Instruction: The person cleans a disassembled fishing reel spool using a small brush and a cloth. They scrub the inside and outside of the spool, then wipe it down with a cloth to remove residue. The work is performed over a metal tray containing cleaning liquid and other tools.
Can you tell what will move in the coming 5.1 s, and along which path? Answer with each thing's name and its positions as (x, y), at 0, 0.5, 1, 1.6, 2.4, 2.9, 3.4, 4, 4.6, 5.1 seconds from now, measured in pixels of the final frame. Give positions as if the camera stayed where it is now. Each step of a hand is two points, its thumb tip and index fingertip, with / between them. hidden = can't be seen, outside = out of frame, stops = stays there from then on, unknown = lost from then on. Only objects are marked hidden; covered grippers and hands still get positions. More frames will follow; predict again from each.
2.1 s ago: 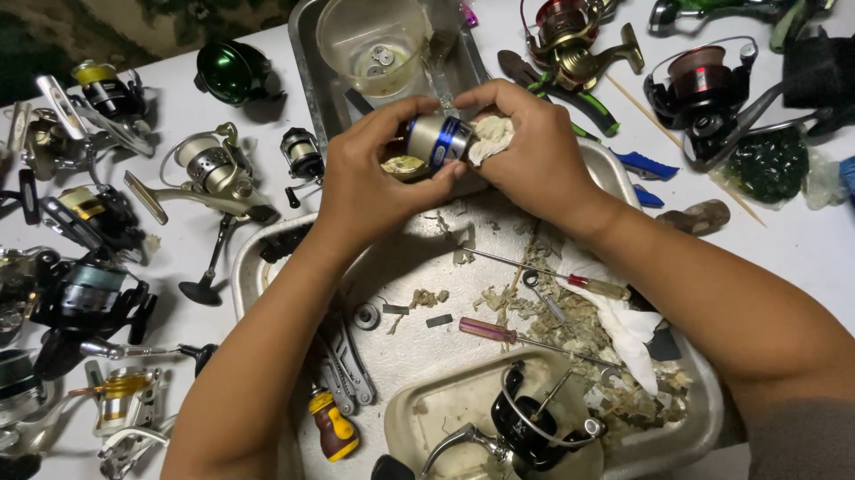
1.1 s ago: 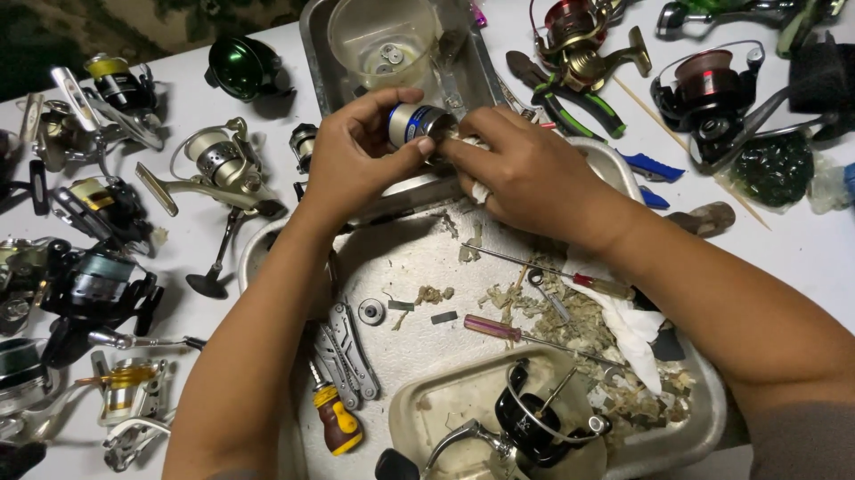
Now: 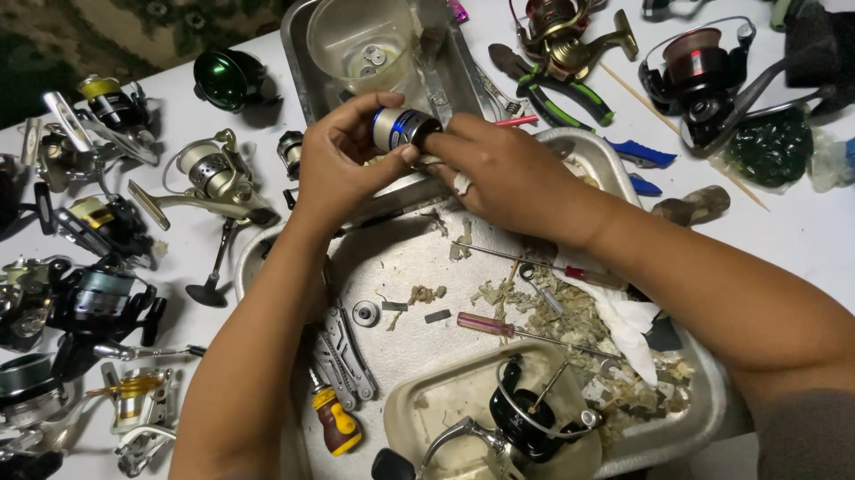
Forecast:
silver and blue reel spool: (405, 131) (404, 127) (402, 128) (404, 135) (405, 128) (412, 134) (402, 121) (411, 133) (414, 114) (396, 131)
crumpled off-white wiping cloth: (452, 173) (452, 167) (447, 176) (458, 177) (458, 173) (453, 188) (455, 152) (451, 187) (450, 163) (431, 143)
left hand: (416, 149)/(400, 103) (413, 148)/(399, 101) (405, 162)/(385, 104) (410, 169)/(399, 110) (413, 161)/(375, 111) (420, 165)/(375, 121) (407, 156)/(368, 107) (420, 158)/(380, 117) (424, 151)/(377, 110) (396, 138)/(399, 97)
right hand: (445, 169)/(425, 148) (425, 174)/(420, 152) (433, 167)/(421, 152) (461, 145)/(439, 142) (463, 143)/(436, 137) (444, 178)/(433, 167) (456, 140)/(436, 133) (450, 170)/(439, 157) (442, 162)/(427, 138) (427, 155)/(422, 151)

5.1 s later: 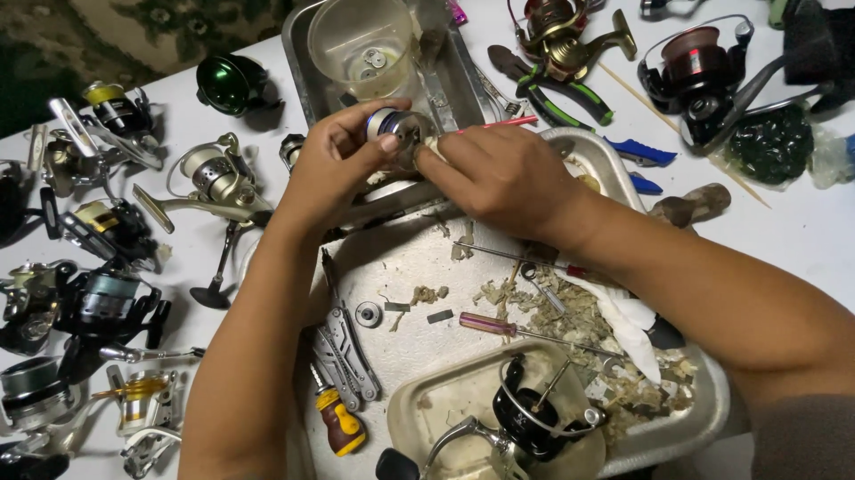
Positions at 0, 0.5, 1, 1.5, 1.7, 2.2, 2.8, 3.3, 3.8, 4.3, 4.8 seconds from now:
silver and blue reel spool: (398, 133) (409, 125) (405, 126) (406, 119) (412, 123) (403, 125) (365, 133) (367, 134) (412, 133) stops
crumpled off-white wiping cloth: (433, 145) (445, 186) (443, 138) (450, 177) (451, 173) (448, 175) (467, 143) (474, 140) (460, 185) (471, 177) (476, 174)
left hand: (399, 141)/(401, 101) (421, 146)/(406, 93) (387, 130)/(407, 90) (428, 136)/(406, 93) (427, 141)/(407, 93) (416, 131)/(405, 86) (333, 111)/(374, 66) (340, 119)/(377, 63) (415, 144)/(415, 79) (417, 133)/(415, 74) (428, 136)/(413, 79)
right hand: (430, 158)/(424, 153) (429, 172)/(424, 158) (426, 155)/(428, 137) (436, 167)/(427, 153) (439, 161)/(431, 154) (441, 165)/(428, 152) (456, 120)/(441, 128) (435, 153)/(421, 143) (423, 183)/(426, 179) (428, 172)/(424, 163) (441, 180)/(437, 174)

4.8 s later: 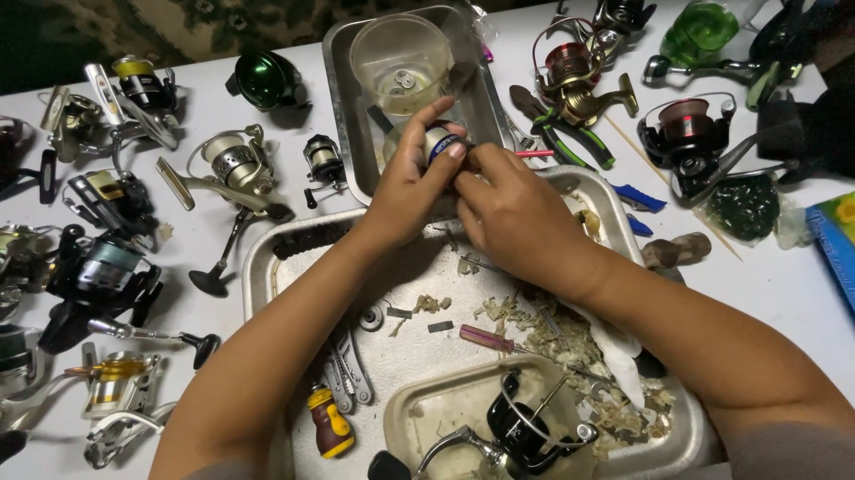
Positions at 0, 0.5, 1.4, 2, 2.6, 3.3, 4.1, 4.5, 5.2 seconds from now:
silver and blue reel spool: (445, 147) (445, 142) (442, 149) (449, 155) (464, 168) (441, 273) (444, 300) (444, 302) (466, 185)
crumpled off-white wiping cloth: (485, 197) (489, 195) hidden hidden (547, 318) stops
left hand: (460, 151)/(450, 100) (446, 137)/(438, 85) (458, 146)/(448, 96) (452, 138)/(453, 98) (493, 198)/(432, 79) (366, 282)/(368, 235) (365, 282)/(363, 232) (389, 310)/(395, 268) (463, 206)/(465, 148)
right hand: (464, 194)/(460, 188) (458, 183)/(453, 181) (456, 187)/(466, 184) (469, 189)/(474, 180) (526, 246)/(517, 179) (443, 306)/(427, 246) (438, 343)/(430, 278) (437, 344)/(432, 280) (446, 228)/(466, 158)

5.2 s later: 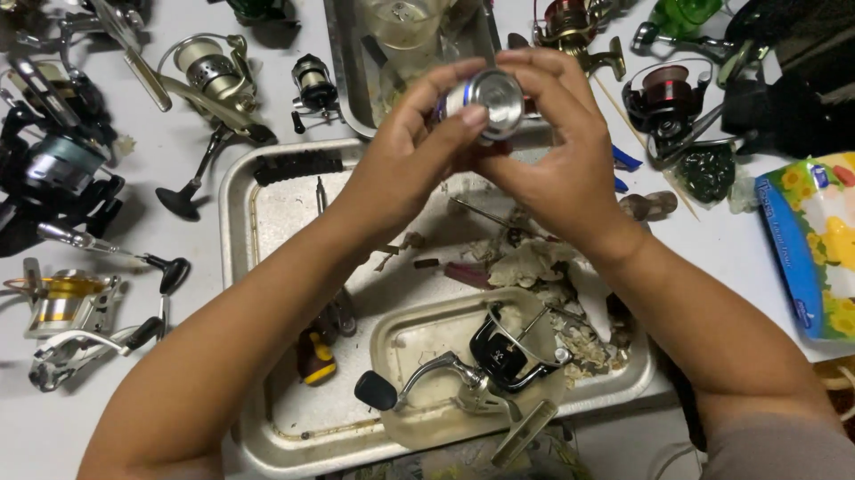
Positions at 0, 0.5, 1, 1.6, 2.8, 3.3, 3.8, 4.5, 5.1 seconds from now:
silver and blue reel spool: (484, 105) outside outside (349, 9) (388, 44) stops
small red-handled brush: (525, 97) (486, 95) outside outside (450, 26) (460, 45) (466, 47) (480, 38) (464, 61)
left hand: (485, 118)/(481, 71) outside outside (343, 3)/outside (381, 24)/(396, 26) (391, 33)/(398, 30) (396, 35)/(400, 24) (391, 35)/(400, 23) (392, 36)/(397, 14)
right hand: (457, 150)/(486, 77) (497, 107)/(496, 92) outside outside (454, 47)/(457, 31) (458, 57)/(455, 52) (467, 54)/(465, 50) (483, 43)/(483, 42) (458, 86)/(456, 57)

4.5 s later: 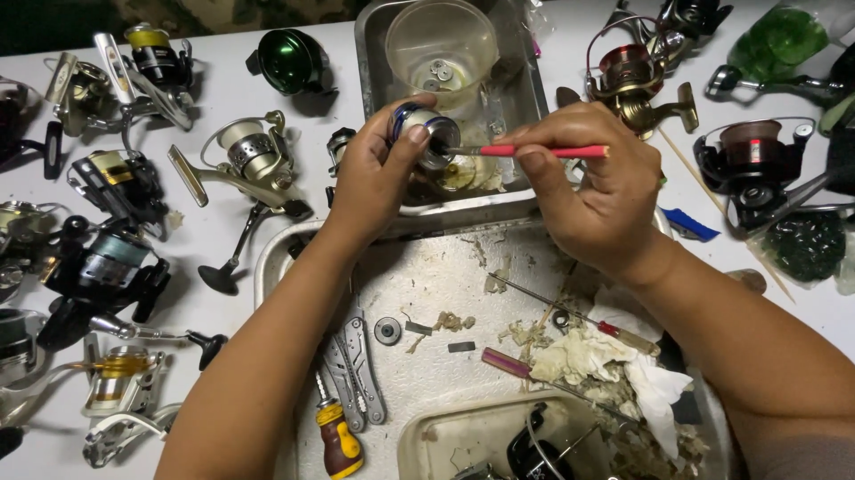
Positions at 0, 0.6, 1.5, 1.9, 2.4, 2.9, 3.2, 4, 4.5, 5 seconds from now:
silver and blue reel spool: (426, 133) (422, 134) (425, 134) (427, 135) (437, 140) (440, 143) (442, 147) (433, 144) stops
small red-handled brush: (521, 151) (503, 174) (501, 170) (539, 148) (498, 188) (512, 164) (514, 163) (512, 173) (507, 178) (499, 165)
left hand: (424, 130)/(437, 105) (424, 136)/(433, 99) (428, 135)/(433, 101) (415, 123)/(435, 106) (422, 119)/(438, 146) (427, 124)/(442, 153) (430, 127)/(445, 150) (431, 132)/(444, 123) (434, 133)/(445, 115) (429, 132)/(436, 108)
right hand: (525, 152)/(526, 146) (497, 190)/(493, 168) (502, 185)/(488, 166) (529, 159)/(544, 142) (494, 200)/(489, 193) (514, 181)/(508, 176) (517, 177)/(510, 170) (515, 181)/(507, 177) (509, 188)/(503, 179) (493, 179)/(490, 166)

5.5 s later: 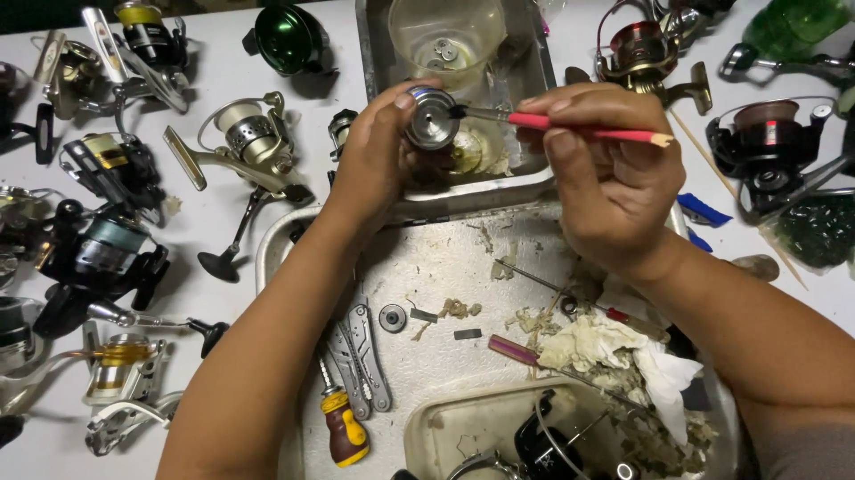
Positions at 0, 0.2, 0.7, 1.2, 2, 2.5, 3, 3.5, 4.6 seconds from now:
silver and blue reel spool: (429, 117) (429, 117) (439, 129) (438, 121) (434, 118) (428, 112) (428, 112) (424, 109) (402, 90)
small red-handled brush: (558, 124) (544, 134) (527, 150) (493, 180) (507, 169) (511, 148) (514, 139) (507, 151) (546, 109)
left hand: (407, 98)/(442, 86) (402, 96)/(445, 92) (424, 109)/(452, 96) (433, 113)/(442, 88) (432, 114)/(438, 84) (428, 106)/(433, 81) (437, 110)/(433, 82) (442, 110)/(426, 76) (393, 85)/(388, 64)
right hand: (555, 136)/(561, 119) (543, 146)/(548, 131) (517, 157)/(515, 148) (486, 183)/(483, 181) (500, 171)/(499, 173) (508, 158)/(510, 156) (505, 151)/(508, 146) (499, 148)/(501, 148) (552, 115)/(558, 104)

